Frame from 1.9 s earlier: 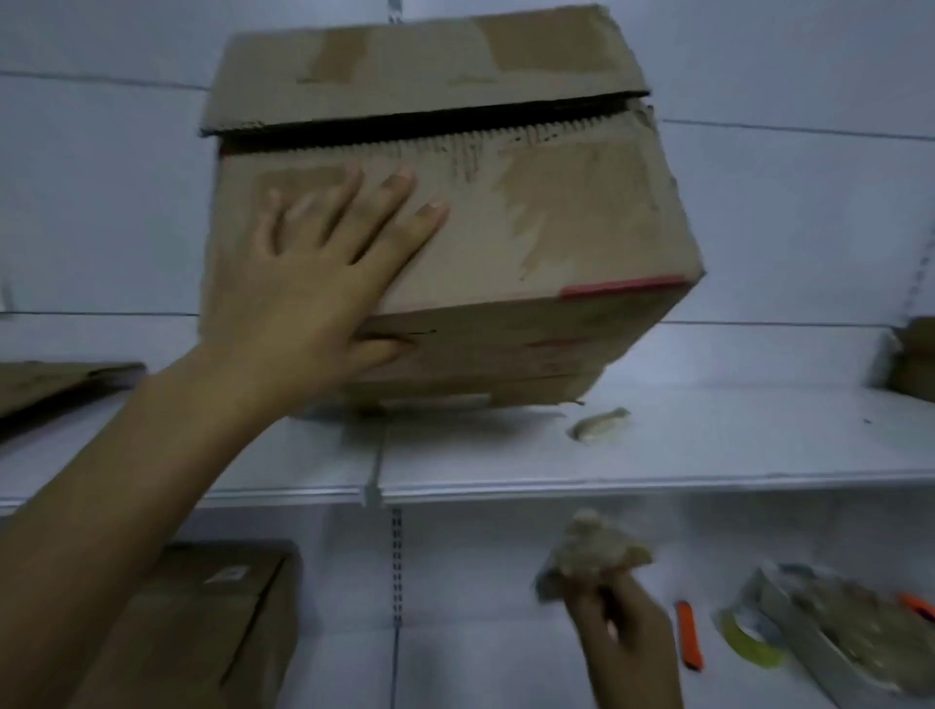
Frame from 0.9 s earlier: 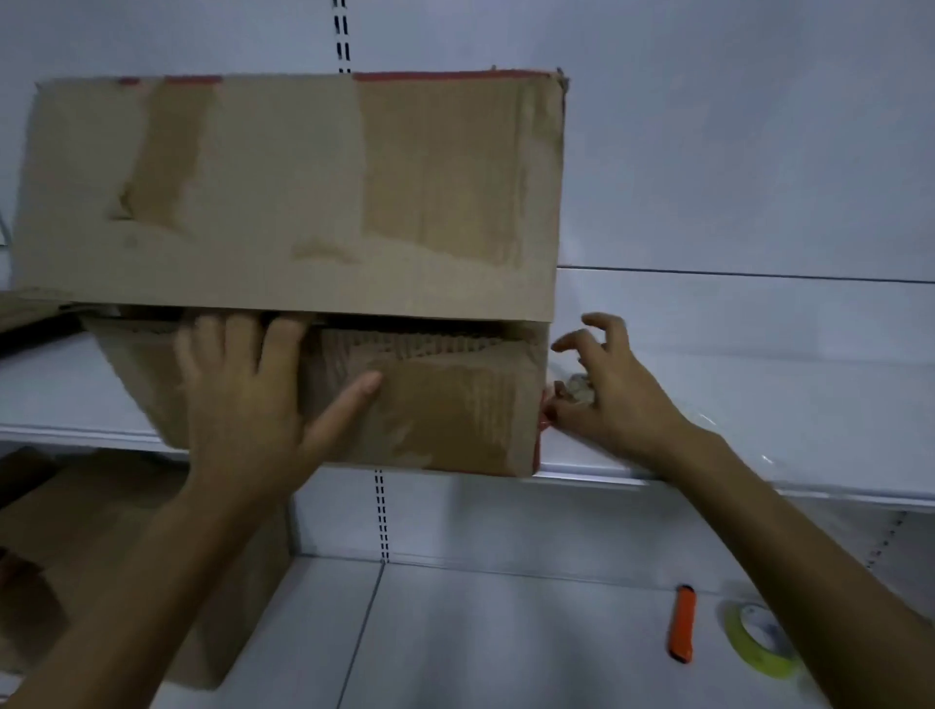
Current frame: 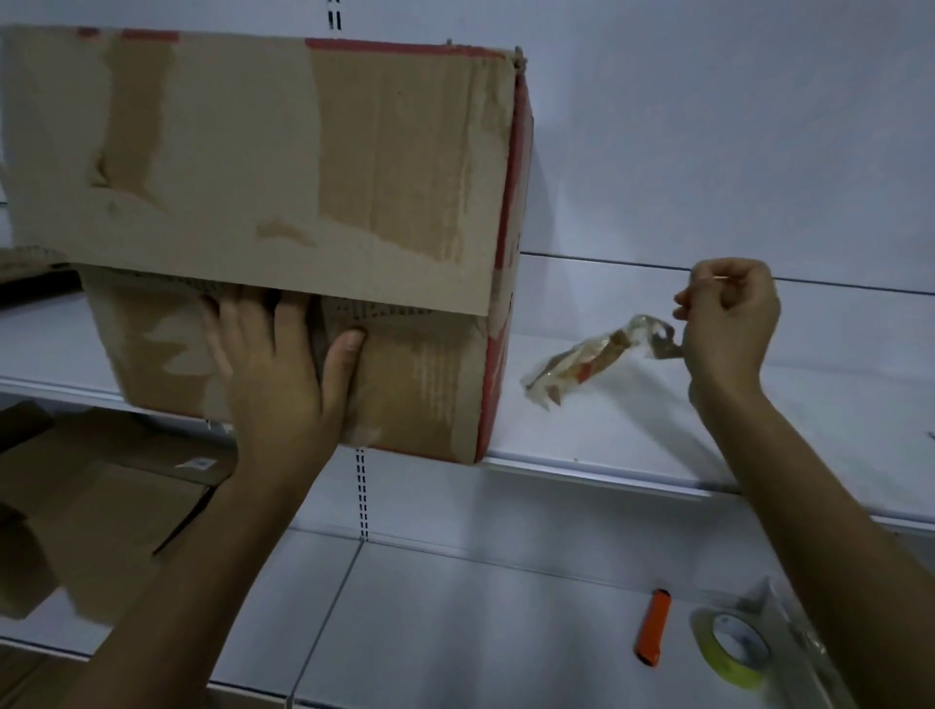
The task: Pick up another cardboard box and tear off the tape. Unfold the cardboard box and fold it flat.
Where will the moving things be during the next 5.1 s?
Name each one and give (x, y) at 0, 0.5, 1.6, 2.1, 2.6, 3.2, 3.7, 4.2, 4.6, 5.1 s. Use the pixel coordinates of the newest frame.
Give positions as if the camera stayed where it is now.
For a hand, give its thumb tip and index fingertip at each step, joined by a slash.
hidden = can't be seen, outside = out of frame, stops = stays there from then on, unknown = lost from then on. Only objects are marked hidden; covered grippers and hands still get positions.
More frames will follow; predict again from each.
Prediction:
large cardboard box with red print: (278, 241) (290, 247) (503, 393) (503, 393) (503, 393) (503, 393) (503, 393) (503, 393) (342, 304) (350, 301)
crumpled tape with cardboard scraps: (606, 354) (534, 365) (802, 665) outside (852, 663) hidden hidden hidden hidden hidden
left hand: (347, 313)/(304, 286) (501, 478)/(435, 404) (706, 618)/(761, 669) (918, 678)/(924, 696) outside (790, 633)/(755, 585) (505, 542)/(485, 426) (390, 562)/(327, 412) (326, 533)/(328, 528) (272, 362)/(113, 345)
right hand: (703, 275)/(701, 271) (510, 384)/(524, 355) (827, 661)/(837, 627) outside (866, 646)/(856, 648) (818, 656)/(792, 620) (663, 564)/(655, 465) (451, 477)/(480, 350) outside/(351, 544) (287, 371)/(290, 361)

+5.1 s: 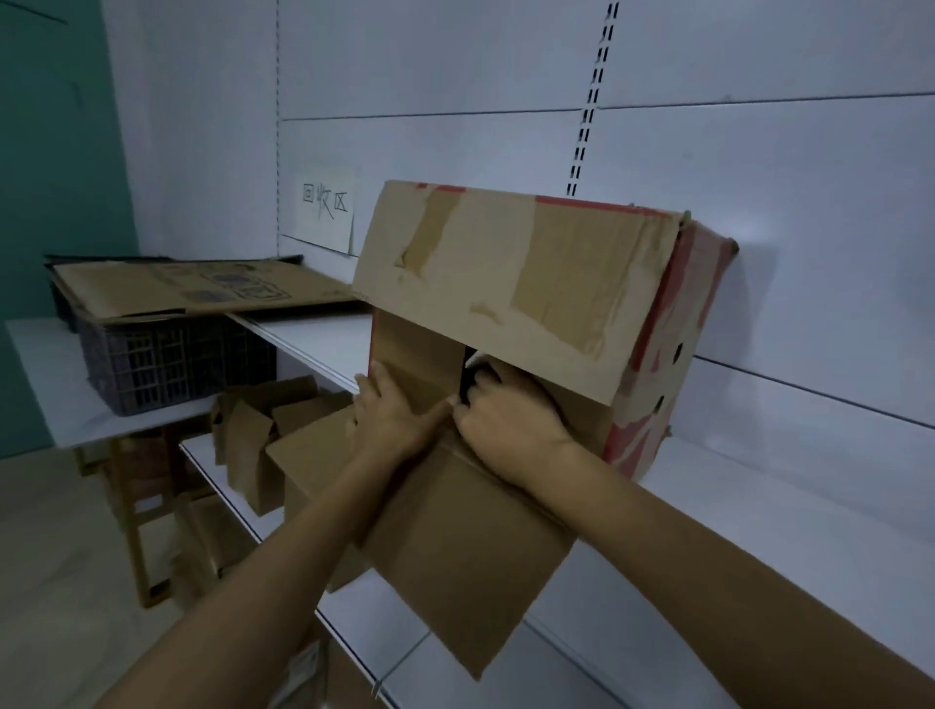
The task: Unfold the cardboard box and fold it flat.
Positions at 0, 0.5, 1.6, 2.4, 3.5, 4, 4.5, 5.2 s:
large cardboard box with red print: (526, 365) (555, 361) (593, 537) (548, 444) (349, 280) (258, 291) (224, 282) (208, 287)
left hand: (455, 396)/(372, 356) (445, 418)/(368, 360) (335, 450)/(368, 418) (377, 304)/(350, 315) (209, 229)/(214, 233) (138, 291)/(144, 288) (148, 325)/(160, 288) (171, 328)/(195, 305)
right hand: (462, 405)/(467, 399) (437, 505)/(464, 521) (816, 594)/(934, 636) (786, 504)/(885, 486) (416, 269)/(420, 275) (325, 293)/(325, 288) (279, 288)/(314, 284) (266, 289)/(284, 293)

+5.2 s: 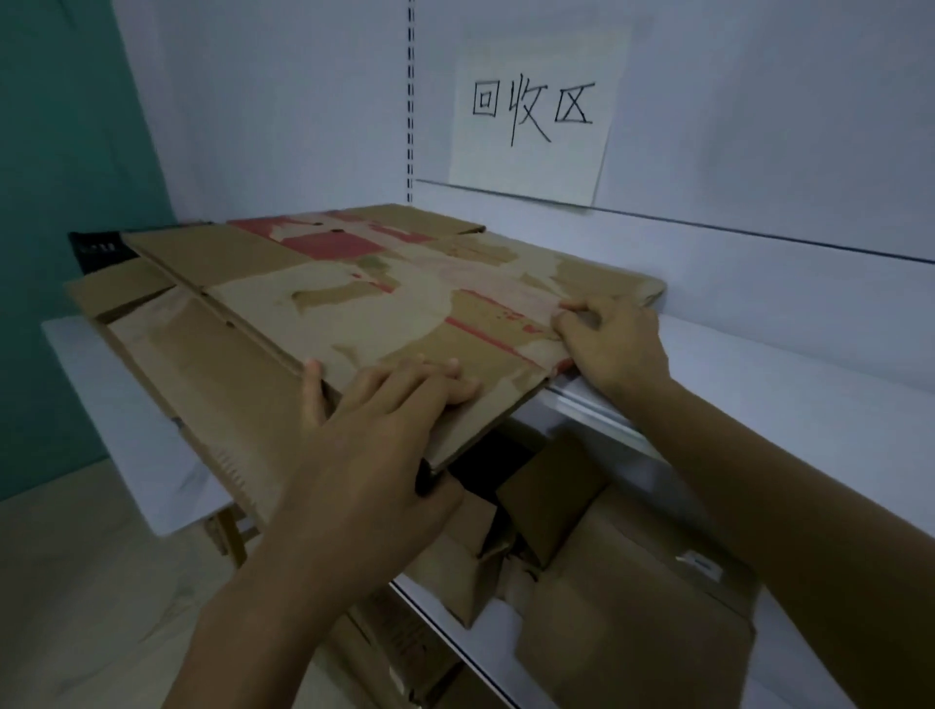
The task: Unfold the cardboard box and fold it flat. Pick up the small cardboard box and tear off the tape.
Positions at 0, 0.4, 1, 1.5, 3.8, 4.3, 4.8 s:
left hand: (462, 465)/(482, 385) (457, 472)/(474, 396) outside outside unknown
right hand: (550, 304)/(551, 301) (559, 301)/(559, 310) outside (722, 650)/(755, 619) unknown

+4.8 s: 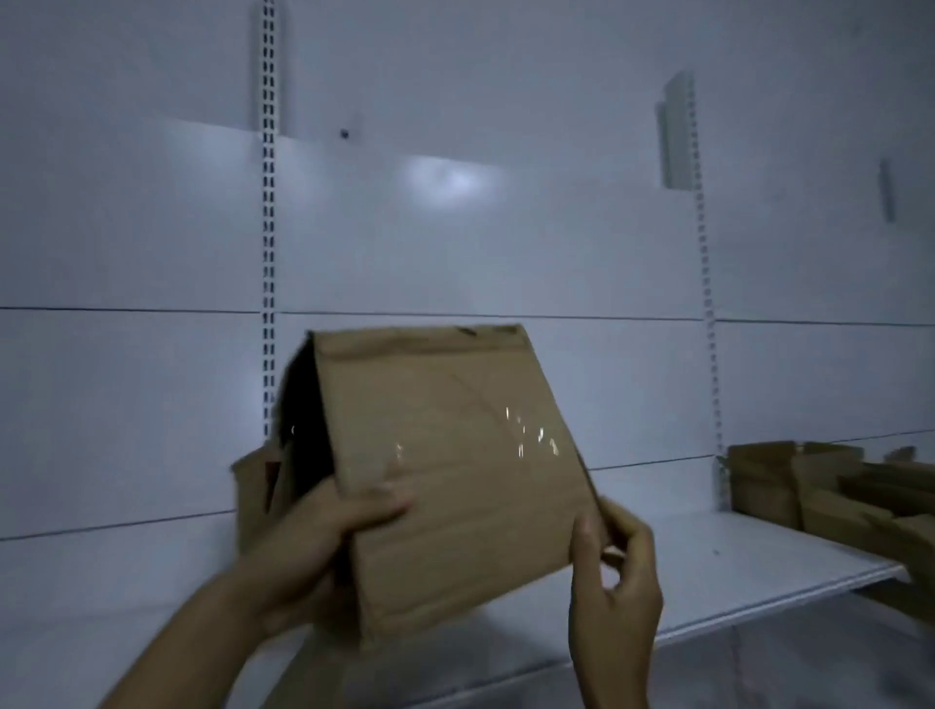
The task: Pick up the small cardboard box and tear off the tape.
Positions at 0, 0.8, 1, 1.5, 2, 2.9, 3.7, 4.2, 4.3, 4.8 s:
small brown cardboard box with white label: (431, 482) (475, 496) (477, 496) (351, 549) (318, 549) (330, 551) (302, 538) (185, 578) (177, 583) (205, 575)
clear packing tape strip: (504, 439) (415, 509) (398, 522) (363, 550) (321, 553) (308, 561) (339, 542) (277, 569) (268, 563) (265, 582)
left hand: (438, 513)/(436, 483) (587, 574)/(568, 579) (531, 577)/(540, 560) (276, 595)/(284, 569) (223, 585)/(229, 579) (238, 601)/(243, 610) (188, 592)/(202, 591) (196, 586)/(173, 532) (155, 596)/(127, 542) (175, 627)/(147, 572)
right hand: (584, 507)/(595, 491) (597, 571)/(640, 542) (555, 563)/(632, 542) (409, 585)/(430, 579) (388, 619)/(409, 592) (326, 592)/(330, 536) (341, 556)/(358, 514) (218, 593)/(280, 517) (192, 621)/(249, 537) (234, 634)/(298, 541)

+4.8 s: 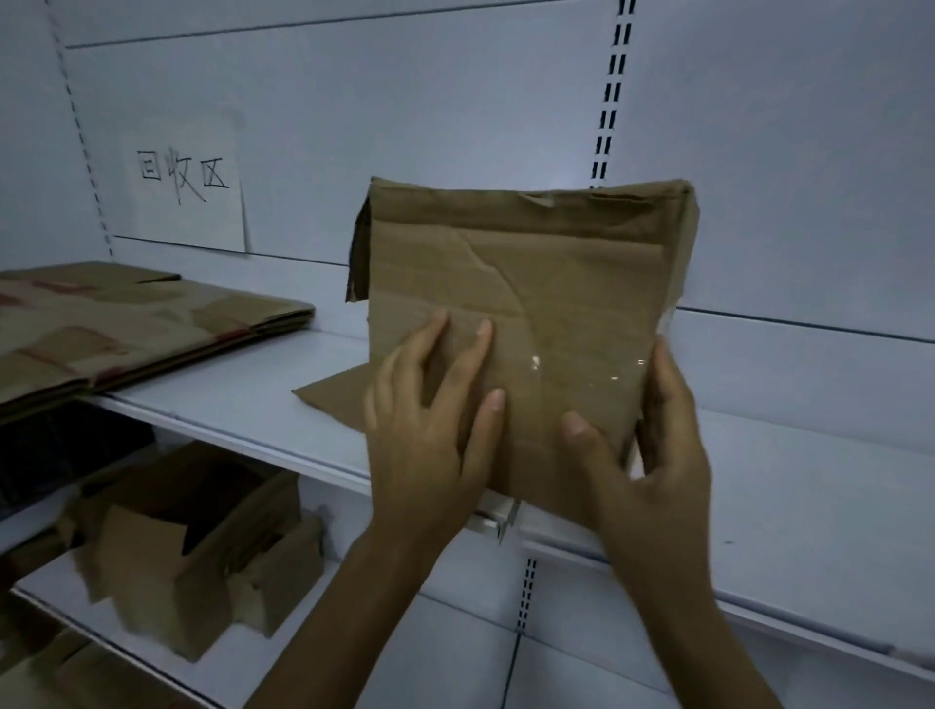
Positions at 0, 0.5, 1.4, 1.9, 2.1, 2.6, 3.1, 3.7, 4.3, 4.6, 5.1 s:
small brown cardboard box with white label: (519, 344) (534, 337) (460, 320) (463, 320) (461, 316) (484, 327) (467, 324) (449, 325) (453, 316) (476, 330) (494, 315)
clear packing tape strip: (606, 373) (625, 358) (504, 388) (519, 400) (532, 403) (570, 386) (541, 377) (503, 383) (519, 391) (591, 397) (616, 394)
left hand: (498, 386)/(473, 313) (577, 427)/(501, 307) (487, 408)/(357, 317) (472, 413)/(365, 325) (488, 413)/(362, 328) (541, 363)/(527, 290) (518, 358)/(490, 285) (442, 345)/(424, 281) (484, 392)/(394, 288) (567, 443)/(504, 328) (584, 455)/(566, 432)
right hand: (564, 422)/(652, 334) (683, 406)/(696, 376) (514, 431)/(487, 409) (534, 390)/(489, 374) (527, 376)/(482, 370) (532, 372)/(516, 365) (554, 374)/(537, 356) (564, 339)/(503, 322) (566, 393)/(533, 366) (579, 441)/(613, 389) (651, 390)/(643, 392)

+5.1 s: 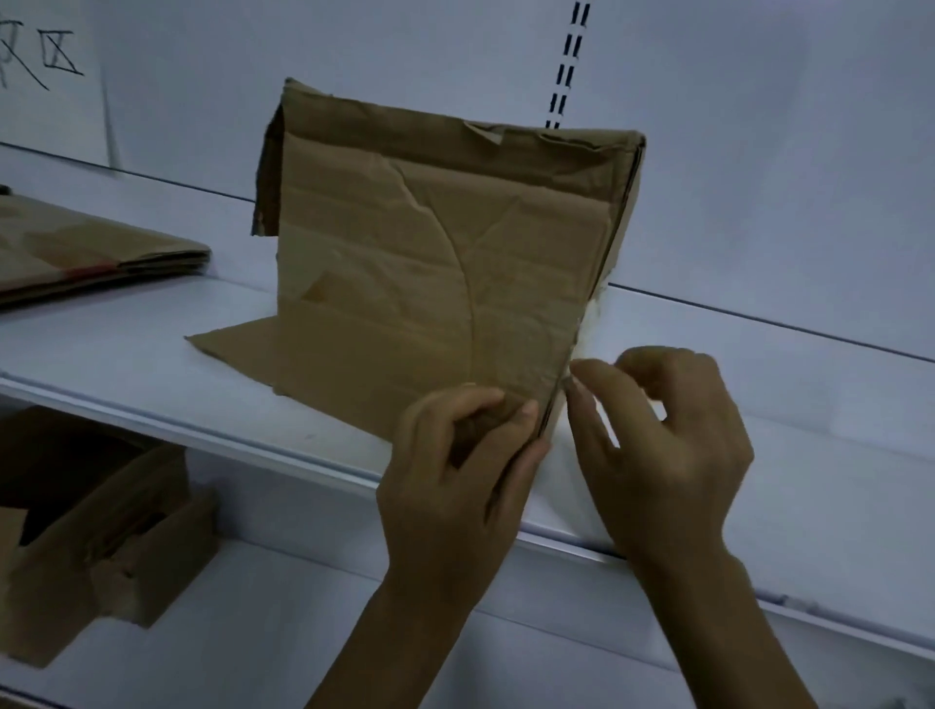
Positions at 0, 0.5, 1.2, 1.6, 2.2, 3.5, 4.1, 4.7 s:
small brown cardboard box with white label: (446, 270) (446, 264) (470, 281) (472, 288) (507, 295) (461, 285) (581, 283) (406, 298)
clear packing tape strip: (570, 365) (559, 348) (539, 321) (552, 327) (596, 311) (645, 335) (625, 316) (648, 413)
left hand: (536, 429)/(516, 404) (544, 423)/(536, 401) (508, 415)/(504, 374) (443, 359)/(320, 276) (467, 381)/(344, 291) (403, 363)/(335, 289) (696, 307)/(687, 153) (372, 304)/(319, 108)
right hand: (606, 362)/(598, 364) (580, 363)/(580, 369) (568, 331)/(574, 337) (551, 340)/(578, 327) (629, 322)/(616, 328) (665, 350)/(633, 348) (545, 406)/(567, 330) (675, 460)/(638, 390)

